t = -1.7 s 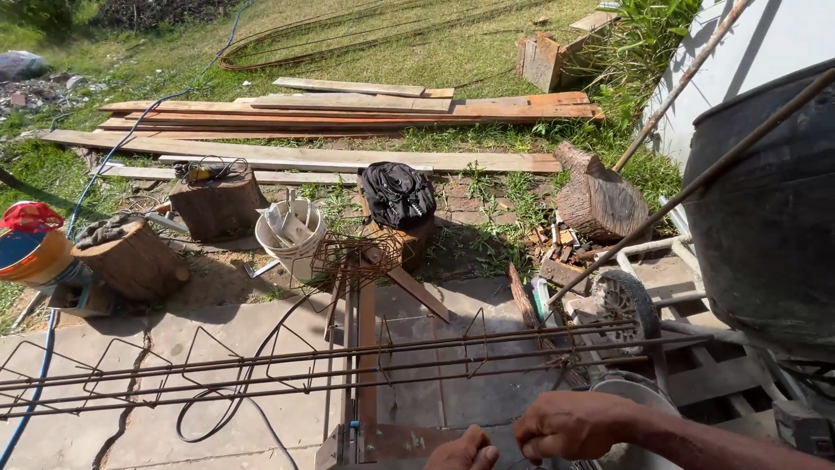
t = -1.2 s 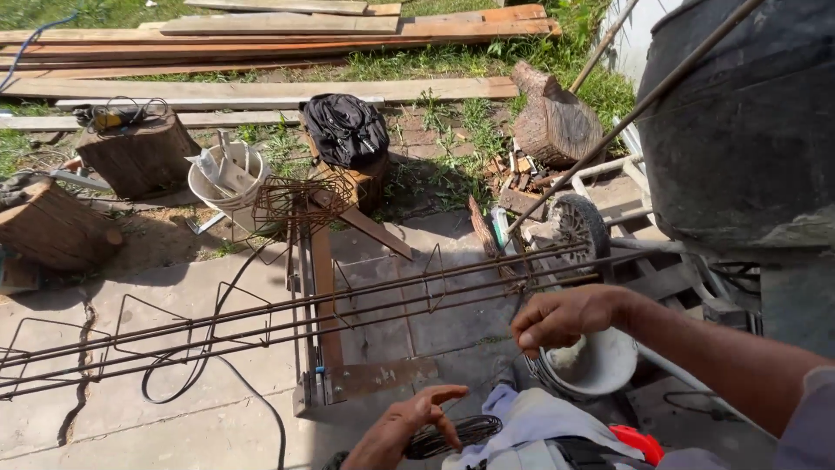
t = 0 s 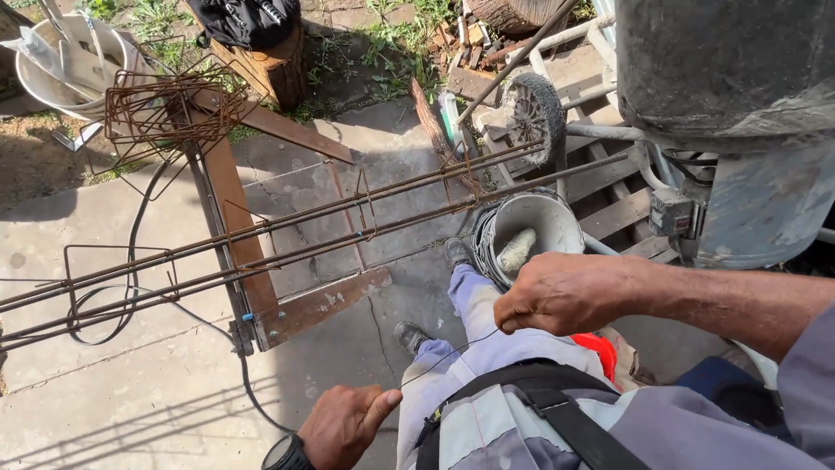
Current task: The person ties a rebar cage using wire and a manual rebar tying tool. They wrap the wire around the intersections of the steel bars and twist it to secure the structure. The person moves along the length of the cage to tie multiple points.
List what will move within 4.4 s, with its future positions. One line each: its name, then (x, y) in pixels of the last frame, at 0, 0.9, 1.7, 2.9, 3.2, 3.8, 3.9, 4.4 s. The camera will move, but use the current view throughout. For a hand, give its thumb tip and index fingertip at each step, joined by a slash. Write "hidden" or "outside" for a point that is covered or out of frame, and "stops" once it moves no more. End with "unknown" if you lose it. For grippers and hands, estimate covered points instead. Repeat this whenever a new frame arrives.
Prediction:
coil of dark tie wire: (437, 363) (436, 279) (430, 258) (408, 201) (407, 196) (430, 209) (435, 215) hidden
left hand: (395, 393)/(362, 421) (430, 302)/(442, 320) (423, 276)/(434, 294) (404, 230)/(405, 222) (403, 228)/(405, 221) (421, 240)/(428, 238) (427, 246)/(434, 248) (439, 223)/(441, 213)
right hand: (504, 327)/(517, 332) (470, 183)/(468, 167) (455, 170)/(476, 174) (474, 138)/(480, 152) (471, 133)/(478, 153) (467, 134)/(499, 138) stops

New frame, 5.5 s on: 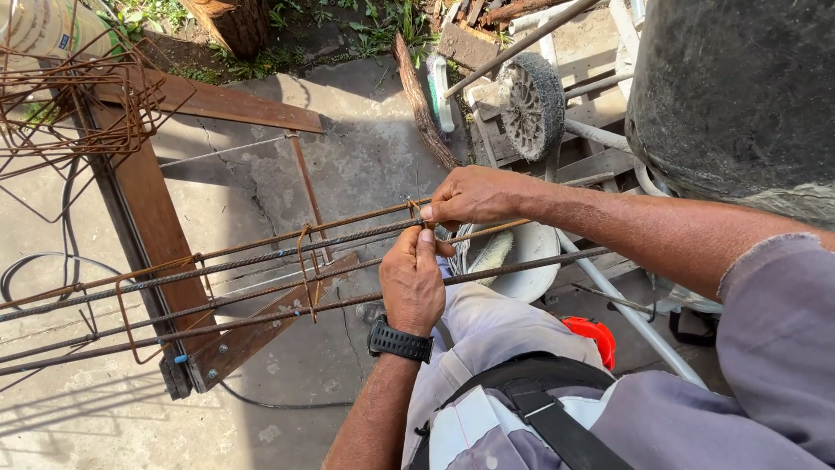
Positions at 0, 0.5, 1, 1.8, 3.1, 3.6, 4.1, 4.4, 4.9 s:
left hand: (425, 231)/(441, 231) (421, 228)/(440, 252) (423, 228)/(442, 253) (426, 231)/(436, 233) (434, 252)/(432, 238) (391, 157)/(432, 219) (437, 131)/(443, 169) (487, 153)/(470, 163) (431, 113)/(432, 123)
right hand: (421, 216)/(449, 230) (424, 193)/(414, 204) (424, 212)/(418, 211) (433, 228)/(420, 211) (429, 225)/(427, 216) (429, 218)/(439, 213) (422, 228)/(438, 220) (423, 207)/(432, 203) (413, 206)/(435, 205)

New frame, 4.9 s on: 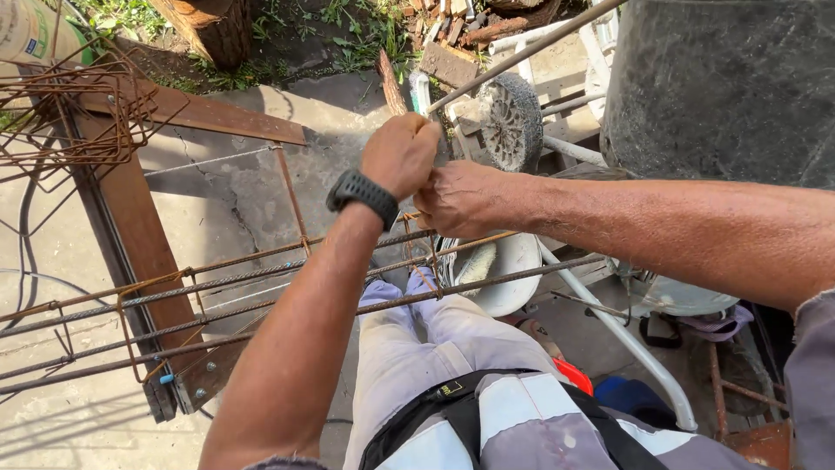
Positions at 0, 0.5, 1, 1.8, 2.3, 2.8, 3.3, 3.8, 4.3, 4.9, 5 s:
coil of dark tie wire: hidden hidden (515, 209) (461, 202) (411, 129) (424, 124) (418, 107) (430, 97) (435, 92) (442, 92) (433, 88)
long-handled steel tying pincers: hidden hidden hidden hidden (471, 247) (589, 71) (503, 120) (469, 144) (458, 149) stops
left hand: (435, 129)/(433, 138) (438, 241)/(422, 226) (431, 222)/(426, 244) (435, 221)/(426, 225) (429, 199)/(428, 207) (421, 196)/(415, 208) (421, 191)/(419, 209) (422, 190)/(420, 215) (424, 191)/(421, 213) (427, 186)/(422, 210) (425, 182)/(422, 208)
right hand: (414, 218)/(435, 216) (429, 219)/(457, 230) (413, 205)/(464, 216) (435, 278)/(427, 263) (492, 277)/(495, 259) (561, 136)/(571, 159) (542, 77)/(476, 88) (475, 88)/(424, 115) (458, 87)/(421, 109) (438, 80)/(435, 104) (442, 80)/(442, 96)

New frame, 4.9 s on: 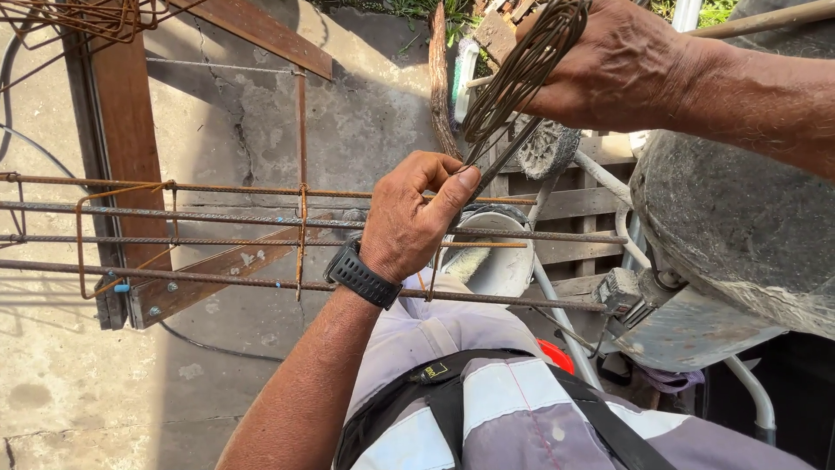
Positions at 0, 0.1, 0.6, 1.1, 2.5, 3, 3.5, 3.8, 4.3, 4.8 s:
coil of dark tie wire: (524, 72) (516, 64) (524, 47) (583, 80) hidden hidden (541, 57) hidden hidden hidden
long-handled steel tying pincers: (511, 144) (518, 140) (567, 125) (583, 124) (598, 99) (597, 111) (536, 93) (538, 82) (534, 77) (568, 78)
left hand: (470, 175)/(454, 199) (469, 170)/(454, 196) (549, 170)/(498, 155) (575, 165)/(547, 170) (619, 138)/(600, 128) (622, 156)/(595, 133) (583, 125)/(556, 121) (607, 109)/(570, 51) (618, 84)/(580, 73) (620, 130)/(578, 88)
right hand: (524, 56)/(509, 83) (529, 58)/(520, 77) (627, 77)/(646, 87) (621, 130)/(655, 116) (639, 150)/(636, 21) (627, 147)/(656, 79) (570, 6)/outside (566, 15)/outside outside (654, 67)/(640, 33)

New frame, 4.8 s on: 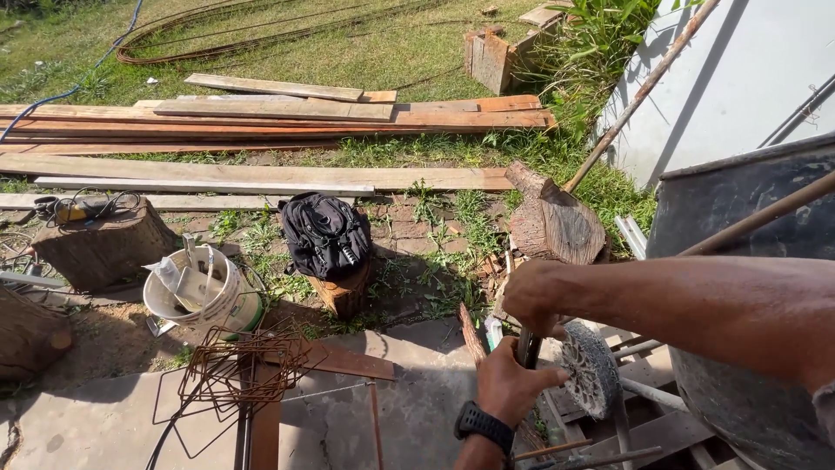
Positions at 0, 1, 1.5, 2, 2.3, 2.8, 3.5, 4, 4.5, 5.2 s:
coil of dark tie wire: hidden (566, 411) outside outside outside outside outside hidden hidden outside
long-handled steel tying pincers: (527, 352) (551, 400) (593, 431) outside outside outside outside outside outside outside
left hand: (570, 374)/(538, 355) (596, 415)/(601, 430) outside outside outside outside outside outside outside outside
right hand: (568, 335)/(554, 319) (622, 448)/(613, 412) (635, 466)/(638, 466) outside outside outside outside outside unknown

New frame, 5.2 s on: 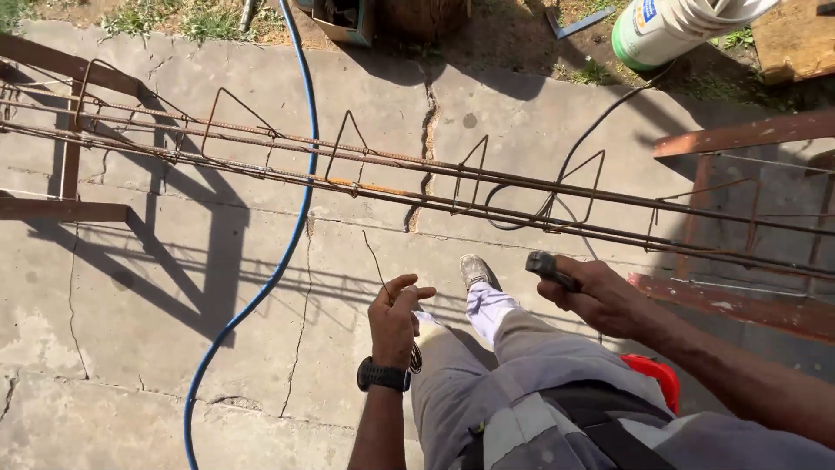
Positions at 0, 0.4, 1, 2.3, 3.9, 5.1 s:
coil of dark tie wire: (414, 355) (348, 278) (324, 229) (288, 223) hidden (322, 235)
long-handled steel tying pincers: (558, 274) (511, 276) (437, 210) hidden hidden hidden
left hand: (412, 290)/(417, 280) (339, 220)/(337, 216) (315, 171)/(315, 174) (278, 152)/(288, 155) unknown
right hand: (541, 287)/(554, 298) (490, 273)/(486, 271) (444, 201)/(446, 197) (324, 151)/(328, 162) unknown

